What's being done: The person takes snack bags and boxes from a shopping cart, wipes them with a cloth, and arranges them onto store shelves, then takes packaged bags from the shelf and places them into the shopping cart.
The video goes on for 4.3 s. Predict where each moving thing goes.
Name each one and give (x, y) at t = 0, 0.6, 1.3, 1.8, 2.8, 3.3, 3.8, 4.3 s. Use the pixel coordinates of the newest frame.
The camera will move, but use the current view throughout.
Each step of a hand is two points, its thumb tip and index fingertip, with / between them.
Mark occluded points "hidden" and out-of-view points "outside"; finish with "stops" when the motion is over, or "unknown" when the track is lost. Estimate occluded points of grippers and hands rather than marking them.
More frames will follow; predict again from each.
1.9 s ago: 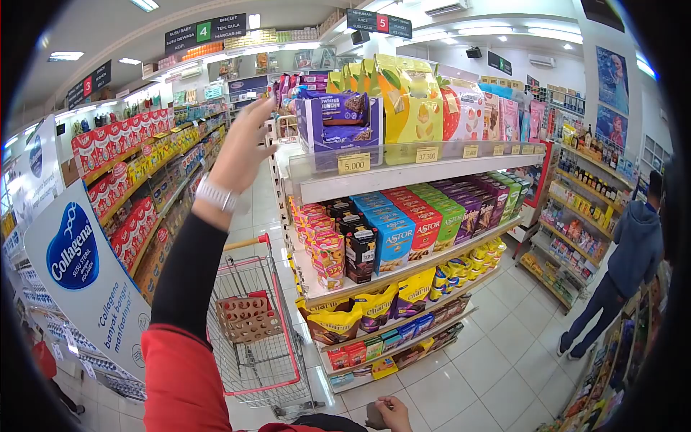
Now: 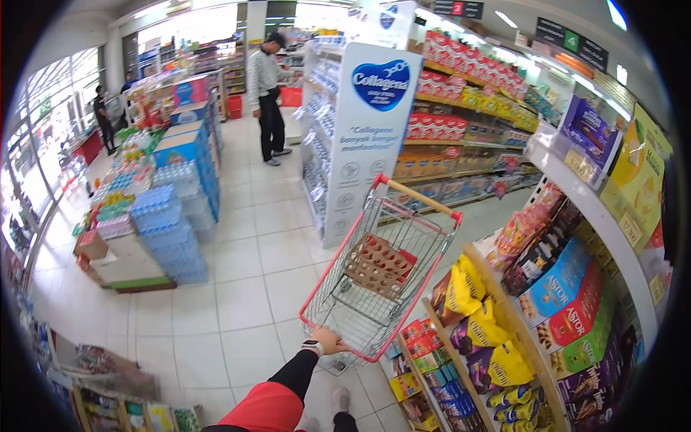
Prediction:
red-trimmed wire shopping cart: hidden (349, 326) (349, 381) (363, 420) outside outside outside outside

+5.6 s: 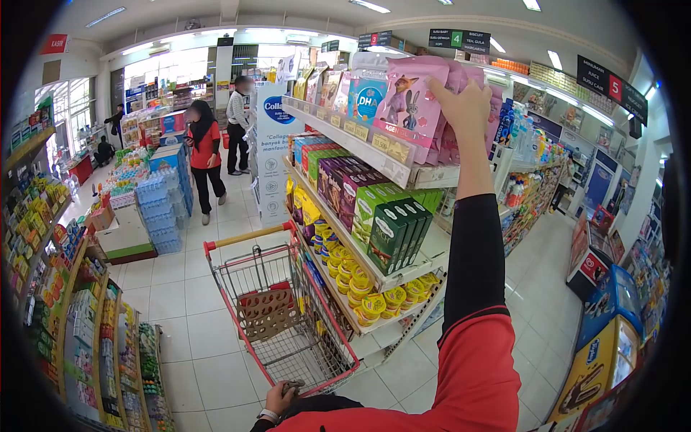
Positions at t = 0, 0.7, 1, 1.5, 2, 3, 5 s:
grey-brown wiping cloth: (289, 388) (261, 392) (239, 384) (223, 410) outside (261, 424) outside
bunch of pink cartoon snack bags: (423, 108) (505, 135) (489, 243) (307, 337) (276, 341) (265, 339) (265, 339)
bunch of pink cartoon snack bags: (486, 121) (486, 121) (486, 121) (486, 121) (486, 121) (486, 121) (360, 351)
left hand: (294, 390)/(289, 384) (249, 388)/(248, 385) (220, 378)/(223, 375) (212, 406)/(213, 406) outside (264, 422)/(259, 423) outside
right hand: (435, 82)/(472, 83) (542, 115)/(545, 128) (549, 226)/(553, 211) (320, 324)/(321, 318) (281, 333)/(280, 331) (335, 363)/(332, 356) (374, 339)/(375, 330)

